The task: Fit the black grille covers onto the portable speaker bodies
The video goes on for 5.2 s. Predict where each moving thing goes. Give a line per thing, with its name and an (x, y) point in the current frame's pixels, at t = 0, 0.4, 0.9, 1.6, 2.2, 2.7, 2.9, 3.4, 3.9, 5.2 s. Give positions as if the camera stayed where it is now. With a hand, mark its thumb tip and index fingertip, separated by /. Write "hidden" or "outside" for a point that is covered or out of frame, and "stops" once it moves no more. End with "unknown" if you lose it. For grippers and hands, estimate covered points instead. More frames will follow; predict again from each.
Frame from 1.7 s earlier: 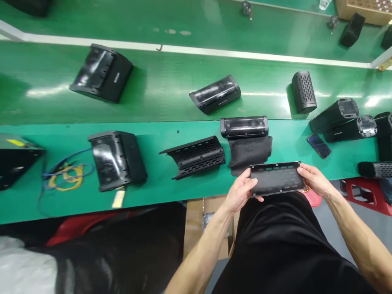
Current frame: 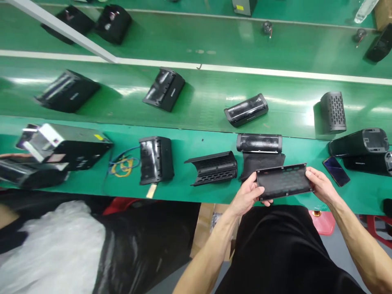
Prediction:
black perforated grille cover: (284, 181) (277, 174) (230, 169) (216, 149) (259, 145) (272, 154) (269, 153) (291, 168) (312, 185) (295, 192)
black portable speaker body: (246, 110) (246, 110) (241, 112) (251, 89) (273, 134) (281, 148) (277, 144) (295, 162) (318, 160) (295, 193)
left hand: (269, 187)/(269, 173) (244, 157)/(266, 164) (224, 153)/(256, 165) (205, 144)/(238, 137) (253, 140)/(274, 134) (269, 146)/(286, 136) (267, 147)/(272, 133) (262, 167)/(258, 113) (280, 172)/(292, 159) (275, 174)/(274, 167)
right hand: (305, 171)/(302, 176) (293, 157)/(295, 164) (258, 123)/(245, 103) (256, 99)/(253, 77) (271, 138)/(281, 104) (279, 152)/(290, 114) (284, 169)/(302, 126) (315, 188)/(330, 152) (300, 195)/(313, 152) (312, 194)/(308, 185)

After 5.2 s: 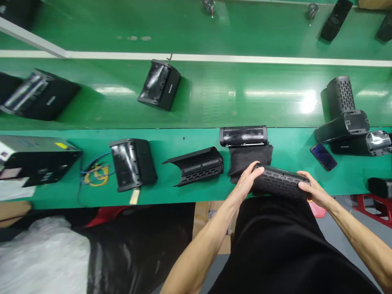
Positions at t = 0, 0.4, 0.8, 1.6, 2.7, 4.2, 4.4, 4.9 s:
black perforated grille cover: (282, 182) (293, 103) (319, 100) stops
black portable speaker body: (282, 183) (291, 104) (317, 101) stops
black perforated grille cover: (196, 166) (196, 166) (198, 167) (213, 200) (260, 183) (276, 173) (274, 173) (272, 179)
black mesh cloth sheet: hidden (252, 186) (252, 186) (257, 189) (291, 178) (263, 180) (263, 179) (267, 184)
left hand: (261, 166)/(261, 160) (194, 169)/(191, 173) (170, 162)/(171, 158) (184, 210)/(188, 205) (243, 179)/(245, 179) (256, 165)/(262, 170) (257, 171)/(264, 170) (258, 179)/(259, 168)
right hand: (299, 183)/(296, 174) (307, 113)/(300, 116) (296, 129)/(299, 131) (263, 183)/(262, 184) (290, 166)/(294, 168) (272, 168)/(275, 166) (276, 169)/(276, 167) (295, 173)/(299, 164)

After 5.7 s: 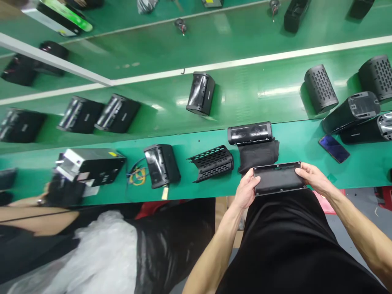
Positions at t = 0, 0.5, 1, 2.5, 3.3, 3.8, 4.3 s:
black portable speaker body: (201, 93) (201, 93) (201, 93) (201, 93) (223, 64) (296, 114) (271, 127)
black perforated grille cover: (279, 178) (280, 176) (280, 176) (241, 172) (198, 163) (237, 153) (245, 163)
black mesh cloth sheet: (279, 179) (280, 177) (280, 176) (241, 172) (198, 163) (237, 153) hidden
left hand: (263, 176)/(264, 166) (261, 177)/(263, 163) (260, 178)/(264, 163) (230, 153)/(251, 165) (180, 159)/(201, 144) (215, 156)/(242, 140) (232, 166)/(255, 133)
right hand: (294, 170)/(295, 173) (295, 166)/(295, 171) (296, 162)/(296, 169) (241, 138)/(251, 143) (212, 64)/(217, 64) (295, 122)/(293, 103) (266, 159)/(263, 100)

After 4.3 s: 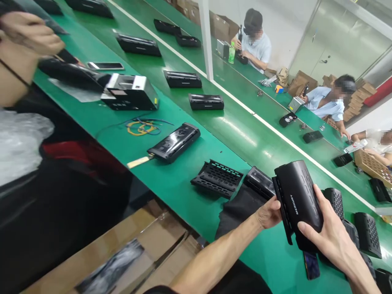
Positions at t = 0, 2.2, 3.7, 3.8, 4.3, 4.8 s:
black portable speaker body: (299, 198) (283, 252) (267, 266) (268, 262) (306, 206) (313, 193)
black perforated grille cover: (282, 209) (288, 252) (269, 271) (270, 267) (309, 206) (315, 193)
left hand: (281, 205)/(297, 195) (268, 238)/(268, 248) (258, 237)/(252, 234) (259, 242)/(254, 232) (235, 210)/(226, 226) (217, 171)/(217, 167)
right hand: (301, 218)/(315, 185) (300, 271)/(296, 249) (286, 272)/(284, 259) (284, 278)/(284, 259) (316, 220)/(309, 219) unknown

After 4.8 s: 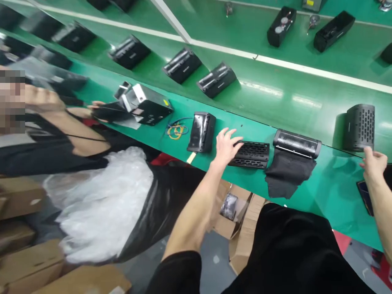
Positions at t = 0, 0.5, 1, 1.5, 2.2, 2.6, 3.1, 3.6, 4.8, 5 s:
black perforated grille cover: (250, 154) (233, 149) (250, 198) (264, 192) (294, 182) (296, 186) (300, 189) (303, 190) stops
black mesh cloth sheet: (289, 171) (289, 171) (288, 171) (296, 170) (295, 171) (299, 182) (301, 188) (305, 191) stops
left hand: (242, 141)/(241, 137) (214, 155)/(209, 153) (239, 194)/(238, 195) (253, 187)/(253, 186) (272, 166)/(282, 171) (285, 182)/(284, 174) (284, 186)/(287, 176) (290, 184)/(289, 176) (292, 180)/(292, 174) (291, 180)/(291, 173)

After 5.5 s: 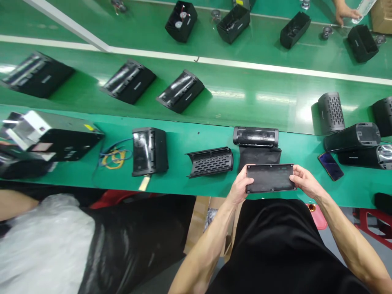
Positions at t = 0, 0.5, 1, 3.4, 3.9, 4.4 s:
black perforated grille cover: (271, 178) (270, 178) (271, 178) (254, 172) (265, 169) (267, 167)
black portable speaker body: (352, 137) (352, 137) (352, 137) hidden (301, 162) (287, 157)
black mesh cloth sheet: (271, 178) (270, 178) (271, 178) (254, 172) hidden hidden
left hand: (253, 180)/(255, 167) (253, 178)/(255, 167) (253, 177)/(257, 164) (234, 162)/(272, 157) (251, 169)/(272, 154) (261, 166)/(274, 140)

